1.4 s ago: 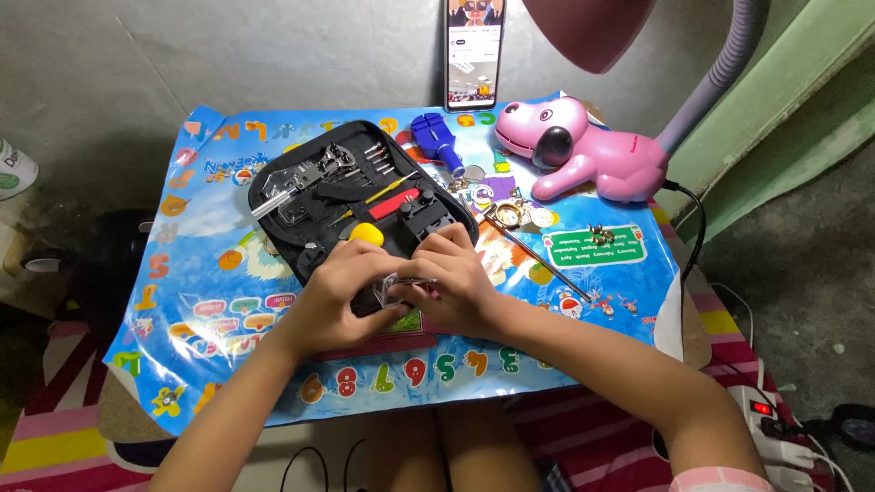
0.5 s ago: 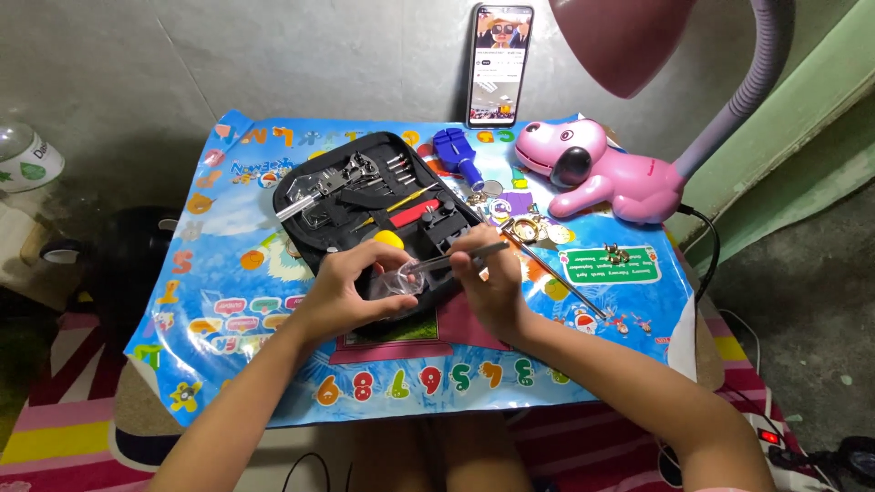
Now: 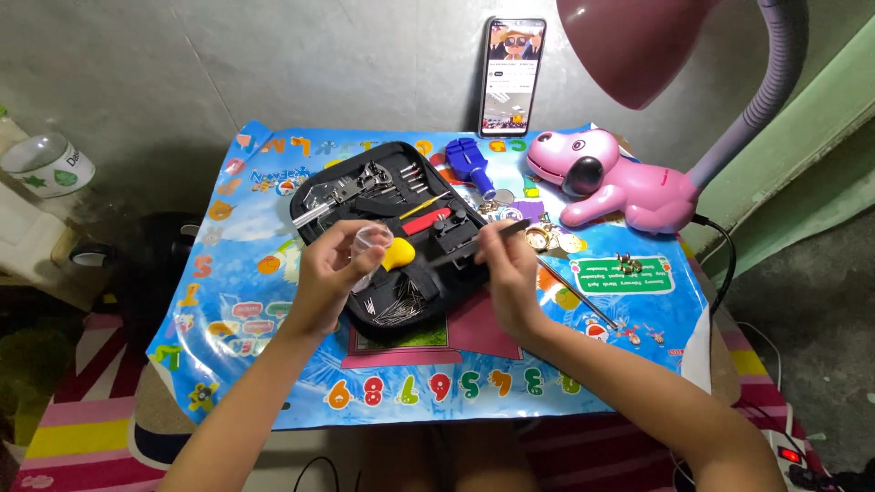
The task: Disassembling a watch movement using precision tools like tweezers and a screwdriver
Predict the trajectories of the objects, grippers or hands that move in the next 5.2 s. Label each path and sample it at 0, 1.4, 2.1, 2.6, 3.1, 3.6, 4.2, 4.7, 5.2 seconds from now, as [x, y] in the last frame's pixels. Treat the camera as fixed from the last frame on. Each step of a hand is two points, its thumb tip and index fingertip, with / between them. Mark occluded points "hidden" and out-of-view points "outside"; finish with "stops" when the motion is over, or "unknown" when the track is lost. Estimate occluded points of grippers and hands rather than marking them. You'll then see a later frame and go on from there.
small clear plastic container: [366, 253] [356, 233] [354, 234] [374, 240] [390, 261] [406, 277] [405, 286] [373, 247] [360, 231]
metal tweezers: [481, 242] [453, 276] [446, 288] [458, 283] [469, 276] [457, 296] [449, 291] [473, 264] [461, 280]
left hand: [392, 246]/[388, 230] [369, 225]/[360, 220] [369, 226]/[360, 219] [395, 247]/[376, 232] [409, 279]/[396, 250] [418, 289]/[409, 266] [422, 287]/[418, 276] [391, 250]/[380, 232] [378, 232]/[357, 208]
right hand: [489, 225]/[479, 244] [418, 271]/[431, 284] [411, 278]/[424, 288] [427, 270]/[431, 276] [445, 264]/[440, 262] [423, 278]/[426, 283] [422, 268]/[420, 275] [449, 255]/[451, 268] [428, 269]/[445, 290]

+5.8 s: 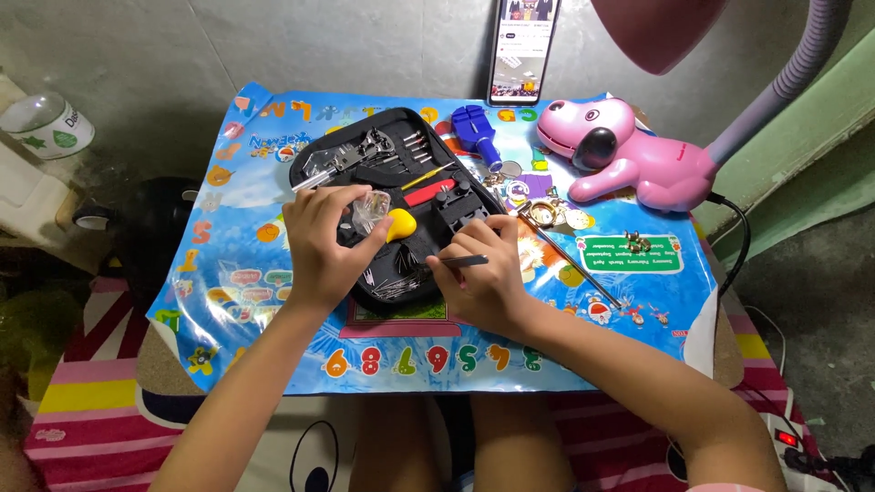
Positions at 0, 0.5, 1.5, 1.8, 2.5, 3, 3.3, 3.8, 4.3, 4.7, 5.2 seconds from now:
small clear plastic container: [369, 210] [385, 229] [415, 286] [421, 282] [418, 278] [383, 232] [379, 235] [404, 245] [386, 182] [391, 197] [409, 241]
metal tweezers: [455, 262] [489, 236] [455, 274] [453, 267] [469, 265] [464, 268] [457, 272] [461, 263] [473, 249] [487, 237] [497, 221]
left hand: [394, 209]/[370, 185] [406, 237]/[387, 209] [437, 278]/[436, 265] [436, 278]/[435, 263] [440, 278]/[435, 253] [397, 238]/[389, 211] [397, 235]/[387, 211] [413, 247]/[411, 229] [401, 183]/[388, 162] [410, 200]/[389, 177] [422, 245]/[413, 221]
right hand: [424, 251]/[440, 269] [454, 226]/[464, 249] [421, 266]/[438, 274] [423, 274]/[435, 275] [428, 258]/[442, 267] [426, 264]/[440, 271] [422, 273]/[438, 278] [424, 267]/[444, 277] [432, 261]/[449, 276] [452, 239]/[456, 260] [468, 219]/[468, 232]

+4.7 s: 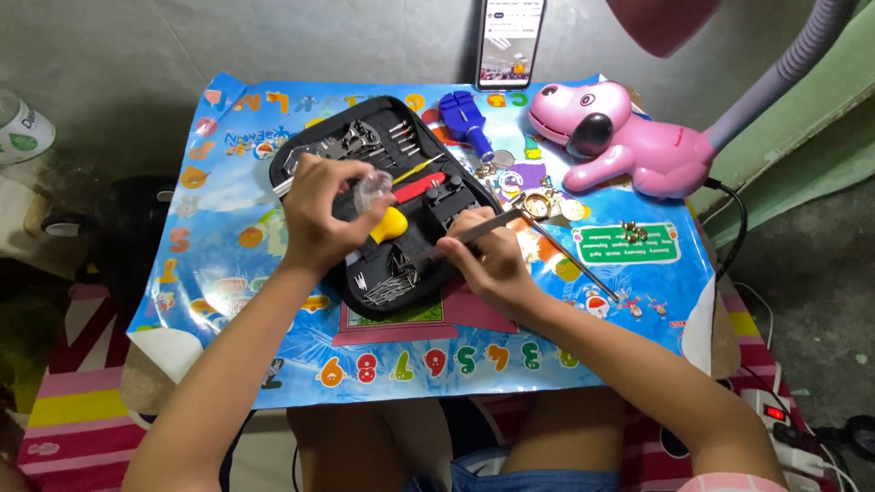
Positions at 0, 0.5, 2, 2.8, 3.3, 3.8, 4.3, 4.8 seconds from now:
small clear plastic container: [372, 191] [394, 238] [396, 236] [373, 218] stops
metal tweezers: [476, 231] [485, 215] [473, 259] [441, 273] [445, 259] [452, 241] [449, 255] [442, 250]
left hand: [393, 194]/[369, 170] [408, 241]/[397, 217] [414, 251]/[412, 210] [385, 230]/[386, 195] stops
right hand: [439, 235]/[444, 256] [455, 215]/[456, 227] [445, 263]/[441, 264] [412, 264]/[431, 271] [422, 246]/[439, 262] stops

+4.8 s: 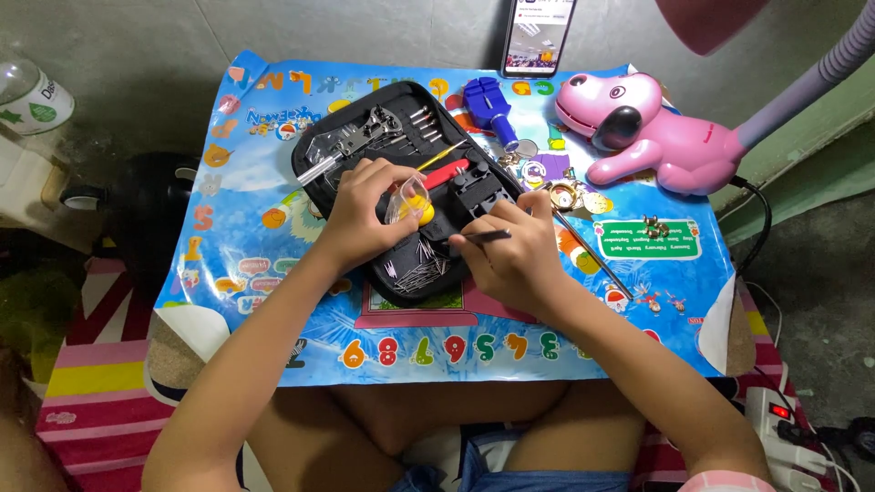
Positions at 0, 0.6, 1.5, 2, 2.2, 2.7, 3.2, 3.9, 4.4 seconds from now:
small clear plastic container: [407, 200] [404, 201] [406, 199] [406, 199] [406, 198] [405, 199] [403, 199] [423, 223] [431, 233]
metal tweezers: [477, 238] [470, 242] [470, 243] [479, 227] [477, 231] [468, 245] [484, 231] [516, 195] [485, 238]
left hand: [419, 219]/[420, 182] [417, 218]/[418, 182] [421, 216]/[419, 180] [419, 216]/[419, 180] [420, 216]/[419, 180] [418, 214]/[419, 180] [418, 216]/[418, 182] [434, 237]/[438, 200] [441, 255]/[443, 213]
right hand: [452, 229]/[470, 244] [437, 242]/[450, 253] [449, 231]/[465, 244] [453, 221]/[469, 238] [446, 234]/[461, 248] [440, 245]/[462, 254] [453, 230]/[466, 243] [503, 191]/[489, 221] [449, 231]/[459, 243]

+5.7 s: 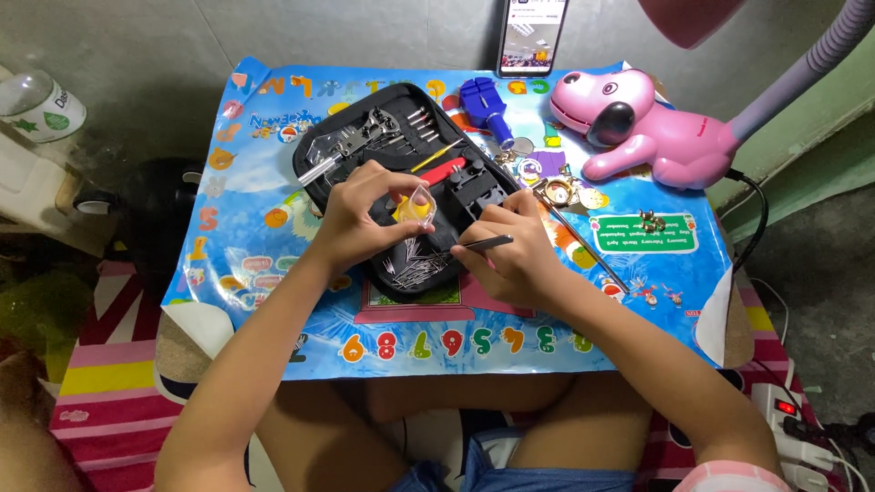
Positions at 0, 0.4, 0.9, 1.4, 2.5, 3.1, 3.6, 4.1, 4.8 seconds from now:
small clear plastic container: [416, 209] [416, 208] [416, 207] [418, 209] [431, 237] [415, 209] stops
metal tweezers: [479, 245] [479, 235] [480, 242] [475, 242] [481, 242] [476, 268] [488, 242] stops
left hand: [430, 225]/[424, 187] [431, 225]/[424, 189] [430, 226]/[424, 191] [432, 225]/[426, 188] [444, 250]/[444, 217] [428, 219]/[423, 187] stops
right hand: [446, 244]/[467, 253] [449, 237]/[464, 251] [449, 247]/[468, 256] [446, 240]/[465, 252] [446, 237]/[459, 245] [446, 255]/[467, 262] [467, 232]/[484, 251] [456, 240]/[476, 255] [461, 243]/[479, 255]

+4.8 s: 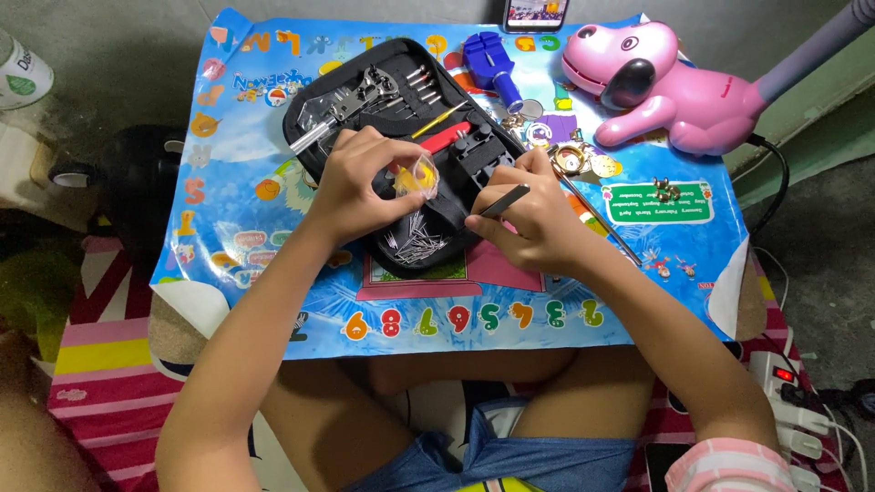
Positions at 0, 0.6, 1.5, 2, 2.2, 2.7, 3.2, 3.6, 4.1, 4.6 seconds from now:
small clear plastic container: [416, 178] [418, 179] [435, 206] [435, 211] [431, 206] [416, 185] [416, 185] [417, 185] [418, 190] [429, 207]
metal tweezers: [498, 206] [492, 213] [518, 178] [506, 235] [532, 245] [482, 245] [474, 241] [479, 223] [526, 179] [516, 181]
left hand: [427, 191]/[426, 156] [430, 193]/[429, 158] [448, 220]/[447, 185] [444, 224]/[448, 187] [442, 220]/[442, 182] [432, 203]/[431, 165] [431, 204]/[433, 167] [433, 207]/[434, 166] [434, 209]/[434, 171] [446, 223]/[447, 185]
right hand: [464, 213]/[483, 225] [457, 225]/[474, 232] [493, 183]/[487, 204] [461, 231]/[468, 225] [501, 245]/[493, 234] [447, 245]/[461, 249] [436, 243]/[456, 249] [446, 224]/[462, 241] [499, 176]/[495, 208] [490, 178]/[488, 210]

